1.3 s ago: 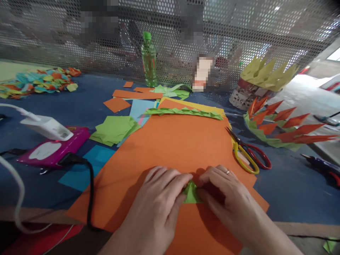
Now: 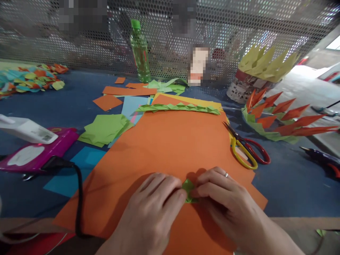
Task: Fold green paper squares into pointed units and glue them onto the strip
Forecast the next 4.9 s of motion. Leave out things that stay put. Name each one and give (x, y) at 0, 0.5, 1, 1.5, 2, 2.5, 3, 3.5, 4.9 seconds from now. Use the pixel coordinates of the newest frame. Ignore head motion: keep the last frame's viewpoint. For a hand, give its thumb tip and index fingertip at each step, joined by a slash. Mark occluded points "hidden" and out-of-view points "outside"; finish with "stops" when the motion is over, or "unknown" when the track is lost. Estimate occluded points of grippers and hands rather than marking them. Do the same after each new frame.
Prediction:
folded green paper unit: (189, 191) (188, 188) (188, 188) (187, 187) (188, 185) (188, 185) (190, 190) (189, 190) (206, 183)
left hand: (173, 195)/(188, 200) (172, 226)/(192, 207) (170, 226)/(191, 205) (176, 225)/(190, 202) (184, 220)/(188, 194) (183, 228)/(189, 198) (185, 229)/(192, 200) (179, 226)/(192, 204) (186, 108)/(185, 101)
right hand: (202, 194)/(194, 202) (206, 204)/(194, 205) (209, 209)/(191, 199) (207, 211)/(192, 196) (209, 211)/(192, 195) (208, 212)/(191, 196) (214, 210)/(200, 193) (213, 212)/(196, 195) (210, 174)/(197, 163)

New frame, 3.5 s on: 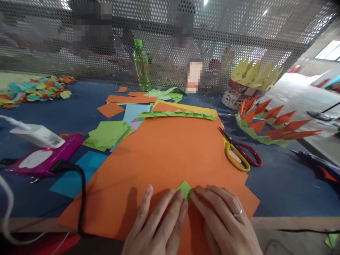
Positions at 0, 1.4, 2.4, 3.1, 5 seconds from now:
folded green paper unit: (185, 191) (203, 185) (204, 180) (225, 181) (225, 181)
green strip of pointed paper units: (177, 114) (179, 112) (180, 128) (185, 139) (163, 152)
left hand: (175, 226)/(189, 205) (182, 115)/(182, 109) (200, 133)/(197, 127) (215, 148)/(202, 148) (211, 164)/(204, 161)
right hand: (207, 212)/(192, 196) (205, 176)/(193, 165) (206, 175)/(199, 166) (339, 172)/outside unknown

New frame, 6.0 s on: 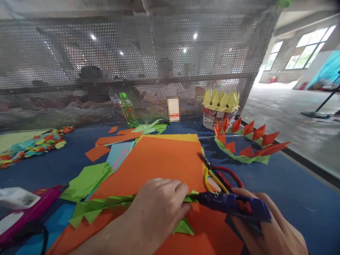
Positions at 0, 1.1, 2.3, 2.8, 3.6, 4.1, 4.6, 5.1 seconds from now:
folded green paper unit: (184, 227) (184, 227) (184, 227) (184, 227) (167, 224) (191, 215) (192, 185) (191, 189)
green strip of pointed paper units: (133, 200) (131, 201) (126, 196) (126, 195) (127, 193) (126, 192) (125, 195) (165, 188)
dark blue hot glue gun: (237, 207) (240, 203) (312, 186) (310, 186) (307, 193) stops
left hand: (186, 205)/(181, 204) (184, 200)/(179, 200) (180, 191)/(176, 194) unknown
right hand: (239, 211)/(231, 193) (241, 209)/(237, 191) (302, 193)/(332, 193) (312, 192)/(324, 189) (179, 220)/(186, 216) (196, 214)/(201, 216) (201, 183)/(198, 186) (198, 188)/(198, 191)

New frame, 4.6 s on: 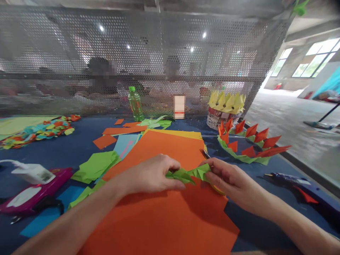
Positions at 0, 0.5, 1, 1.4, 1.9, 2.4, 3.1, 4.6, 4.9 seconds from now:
folded green paper unit: (200, 172) (198, 177) (196, 178) (195, 178) (195, 179) (195, 179) (199, 189) (202, 191) (202, 194)
green strip of pointed paper units: (135, 178) (171, 176) (171, 177) (171, 176) (171, 176) (172, 176) (132, 182) (138, 187) (140, 186)
left hand: (184, 187)/(174, 185) (186, 191)/(174, 188) (187, 190)/(175, 189) (187, 188)/(176, 188) (188, 188)/(175, 188) (192, 184)/(176, 188) (188, 192)/(175, 198) (186, 194)/(180, 198) (184, 195)/(183, 203)
right hand: (205, 174)/(202, 177) (202, 179)/(201, 182) (201, 180)/(200, 183) (202, 181)/(202, 187) (201, 182)/(202, 188) (202, 181)/(203, 188) (195, 196)/(191, 191) (197, 196)/(197, 199) (202, 200)/(203, 203)

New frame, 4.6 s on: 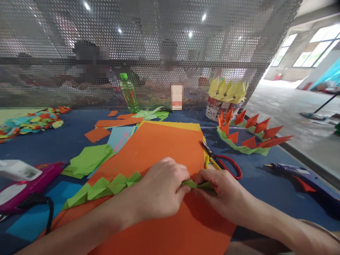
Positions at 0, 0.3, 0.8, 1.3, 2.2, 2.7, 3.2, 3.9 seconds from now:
folded green paper unit: (202, 185) (202, 187) (197, 170) (192, 139) (191, 137) stops
green strip of pointed paper units: (134, 181) (136, 180) (136, 158) (148, 137) (151, 137) stops
left hand: (184, 186)/(178, 192) (183, 188)/(181, 196) (181, 166)/(176, 165) (183, 138)/(181, 134) (130, 132)/(129, 124) (122, 141)/(121, 132) (130, 146)/(130, 138) (161, 144)/(162, 136)
right hand: (196, 188)/(196, 192) (200, 192)/(201, 196) (204, 165)/(199, 159) (211, 163)/(204, 159) (203, 177)/(197, 168) (203, 177)/(197, 167) (202, 178)/(197, 169) (203, 177)/(195, 172)

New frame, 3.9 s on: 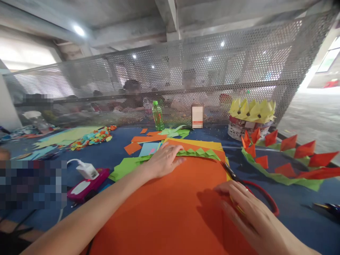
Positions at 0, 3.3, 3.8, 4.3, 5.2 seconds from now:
green paper square: hidden (167, 194) (167, 194) (167, 194) (187, 207)
left hand: (183, 161)/(184, 153) (167, 166)/(166, 160) (156, 174)/(154, 171) (134, 243)/(150, 235) (176, 216)/(186, 216)

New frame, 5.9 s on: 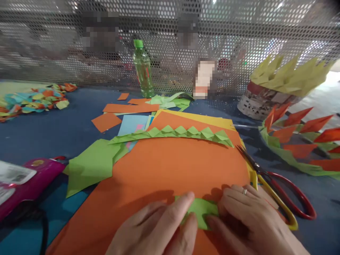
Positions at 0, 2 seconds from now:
left hand: (182, 224)/(191, 217) (191, 228)/(193, 223)
right hand: (212, 213)/(230, 227) (217, 211)/(213, 208)

